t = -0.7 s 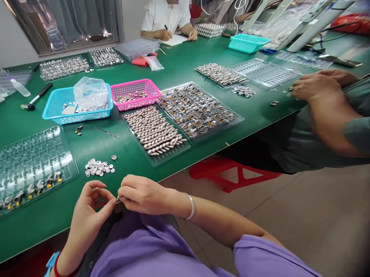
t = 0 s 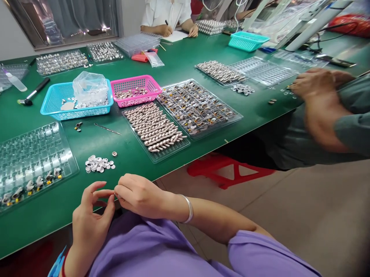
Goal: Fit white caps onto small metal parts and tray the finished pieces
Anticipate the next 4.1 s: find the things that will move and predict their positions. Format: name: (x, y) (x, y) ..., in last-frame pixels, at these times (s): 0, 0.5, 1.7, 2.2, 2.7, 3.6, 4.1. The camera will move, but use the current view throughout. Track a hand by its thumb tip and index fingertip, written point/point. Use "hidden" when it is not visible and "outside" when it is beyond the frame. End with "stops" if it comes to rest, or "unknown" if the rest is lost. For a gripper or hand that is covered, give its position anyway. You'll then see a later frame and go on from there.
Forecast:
small metal part: (116, 197) (114, 196) (114, 198) (113, 199) (112, 197) (119, 178) (120, 176)
left hand: (112, 196)/(104, 185) (111, 194)/(104, 182) (110, 197)/(107, 179) (109, 199)/(108, 180) (109, 195)/(104, 181) (89, 177)/(86, 182) (84, 163)/(89, 162)
right hand: (117, 194)/(122, 199) (117, 193)/(122, 197) (115, 194)/(121, 199) (115, 195)/(121, 199) (115, 196)/(117, 198) (121, 177)/(123, 176) (121, 176)/(121, 176)

